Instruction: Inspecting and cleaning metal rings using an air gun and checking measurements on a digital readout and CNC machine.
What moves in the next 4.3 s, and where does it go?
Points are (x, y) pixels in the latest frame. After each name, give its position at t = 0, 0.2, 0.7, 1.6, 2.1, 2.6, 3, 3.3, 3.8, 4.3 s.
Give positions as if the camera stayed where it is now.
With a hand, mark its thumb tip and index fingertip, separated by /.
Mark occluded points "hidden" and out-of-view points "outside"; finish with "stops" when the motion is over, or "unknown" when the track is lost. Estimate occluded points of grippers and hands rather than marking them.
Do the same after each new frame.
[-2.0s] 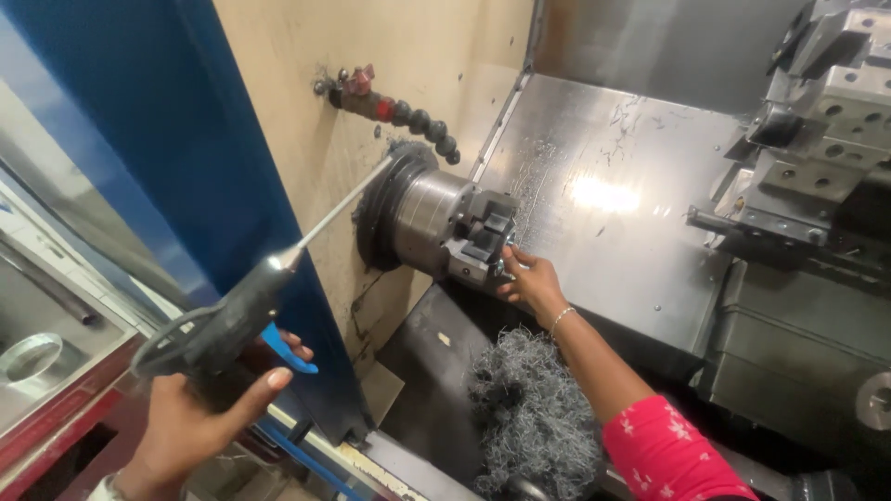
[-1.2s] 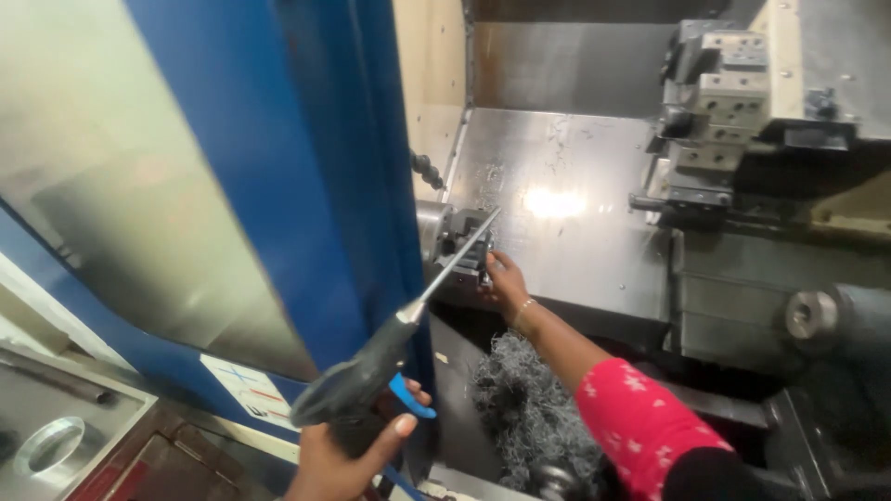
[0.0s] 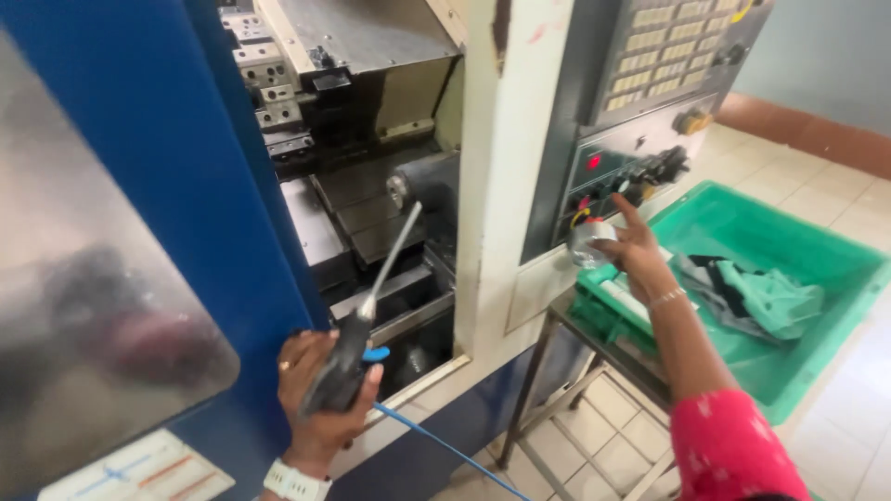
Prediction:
black air gun with blue trigger: (344, 362) (310, 346) outside outside outside outside outside outside outside outside
blue sliding machine door with window: (125, 278) (126, 307) (145, 388) stops
shiny metal ring: (590, 245) (573, 263) (499, 405) (499, 458) (475, 467) (497, 447) (502, 448) (501, 458) (498, 447) (513, 434)
left hand: (380, 367)/(354, 343) (366, 383)/(345, 337) outside outside outside outside outside outside outside outside
right hand: (591, 249)/(608, 199) (567, 274)/(578, 224) (498, 406)/(484, 400) (511, 458)/(487, 429) (483, 443)/(457, 430) (470, 416)/(457, 431) (473, 418)/(456, 426) (470, 429)/(451, 432) (476, 413)/(467, 415) (494, 397)/(487, 410)

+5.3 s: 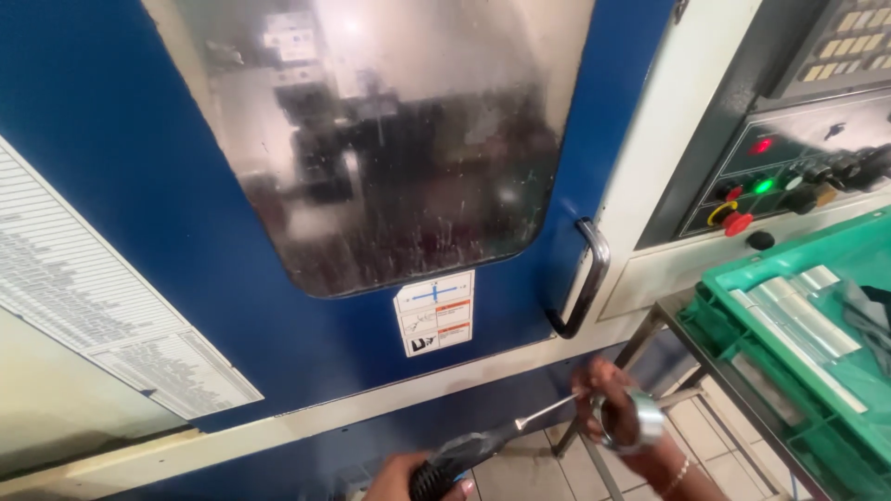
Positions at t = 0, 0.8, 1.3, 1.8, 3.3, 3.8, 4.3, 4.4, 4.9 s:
black air gun with blue trigger: (459, 456) (592, 475) outside hidden hidden hidden hidden hidden hidden
shiny metal ring: (626, 420) outside outside outside outside outside outside outside outside
left hand: (466, 491)/(454, 475) (583, 490)/(563, 474) outside/(883, 437) outside outside outside outside outside outside
right hand: (607, 363)/(593, 382) outside/(744, 498) unknown

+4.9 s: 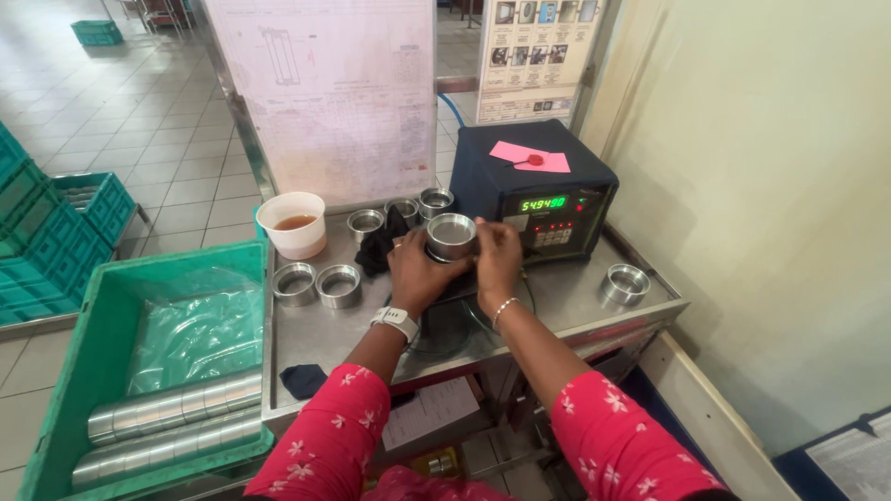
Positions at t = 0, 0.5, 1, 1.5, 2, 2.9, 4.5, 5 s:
shiny metal ring: (450, 234) (448, 236) (445, 235) (458, 237) (341, 270) hidden hidden hidden
left hand: (472, 263)/(435, 229) (470, 264)/(433, 229) (462, 261)/(434, 238) (483, 261)/(438, 222) (368, 291)/(321, 248) (587, 424)/(590, 374) unknown
right hand: (479, 222)/(480, 226) (475, 232)/(479, 245) (454, 245)/(470, 218) (495, 414)/(484, 395) (651, 450)/(635, 436) outside unknown

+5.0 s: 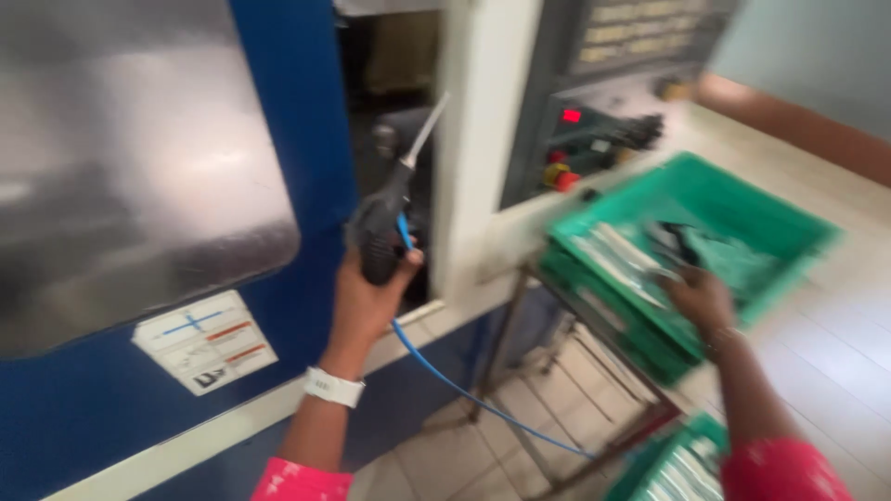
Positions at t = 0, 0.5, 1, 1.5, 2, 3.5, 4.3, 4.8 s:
black air gun with blue trigger: (384, 223) (261, 270) (175, 306) (293, 233) (274, 225) (284, 204) (283, 200) (255, 231)
blue sliding machine door with window: (160, 216) outside outside (90, 149) stops
shiny metal ring: (663, 283) (553, 243) (439, 202) (266, 183) (229, 160) (386, 246) (373, 239) (249, 200)
left hand: (421, 254)/(399, 241) (304, 277)/(260, 276) (244, 297)/(183, 305) (318, 244)/(287, 250) (305, 233)/(268, 244) (281, 227)/(275, 220) (284, 221)/(277, 213) (278, 254)/(243, 246)

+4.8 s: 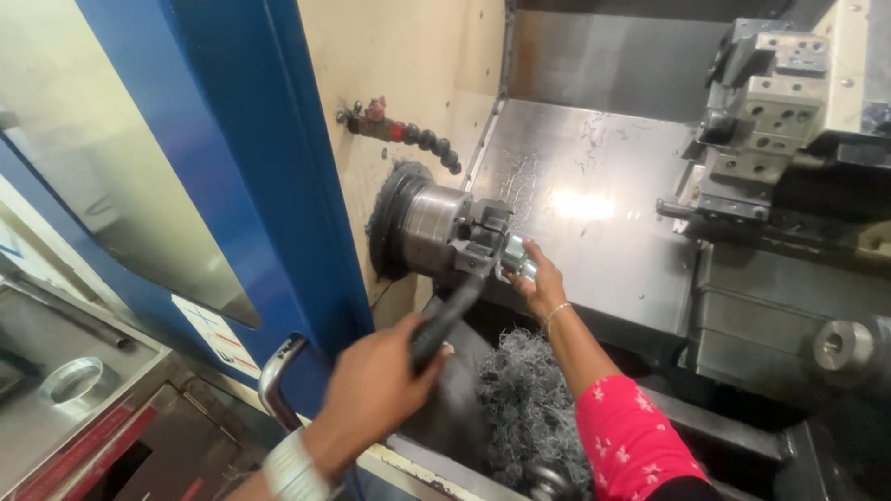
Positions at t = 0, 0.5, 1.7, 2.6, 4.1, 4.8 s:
black air gun with blue trigger: (445, 317) (303, 299) (321, 332) outside outside outside
blue sliding machine door with window: (181, 202) (181, 202) (191, 196) (316, 201) (271, 375) (271, 375)
shiny metal ring: (518, 256) (498, 252) (494, 256) hidden hidden hidden
left hand: (444, 356)/(428, 323) (339, 338)/(326, 291) (366, 369)/(352, 338) outside/(471, 485) outside outside
right hand: (528, 240)/(523, 247) (504, 239)/(504, 247) (493, 244)/(496, 248) outside outside outside

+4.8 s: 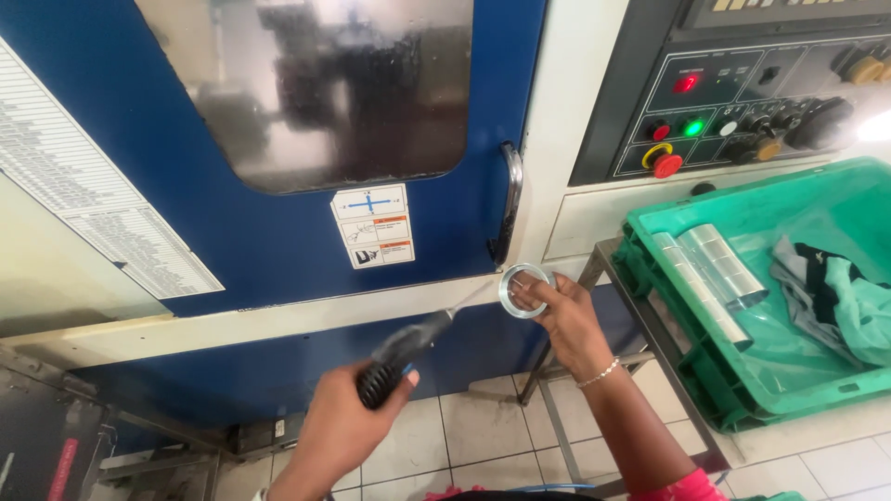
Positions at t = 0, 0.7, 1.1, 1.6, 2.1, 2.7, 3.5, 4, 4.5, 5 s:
black air gun with blue trigger: (401, 354) (414, 369) (424, 378) (399, 356) (403, 350) (397, 362) (364, 361) (357, 379) (411, 357) (787, 289)
shiny metal ring: (526, 289) (549, 290) (555, 302) (568, 308) (551, 302) (569, 321) (542, 309) (542, 298) (588, 330) (662, 414)
left hand: (422, 388)/(396, 403) (426, 395)/(393, 413) (432, 396)/(405, 399) (410, 376)/(383, 377) (413, 373)/(395, 367) (401, 383)/(365, 371) (385, 387)/(368, 399) (373, 407)/(351, 414) (420, 384)/(391, 390) (796, 326)/(777, 283)
right hand: (536, 284)/(528, 281) (533, 266)/(529, 262) (522, 252)/(527, 277) (529, 257)/(542, 275) (523, 264)/(530, 275) (534, 281)/(533, 295) (535, 271)/(506, 304) (515, 251)/(514, 272) (591, 331)/(578, 313) (708, 408)/(672, 396)

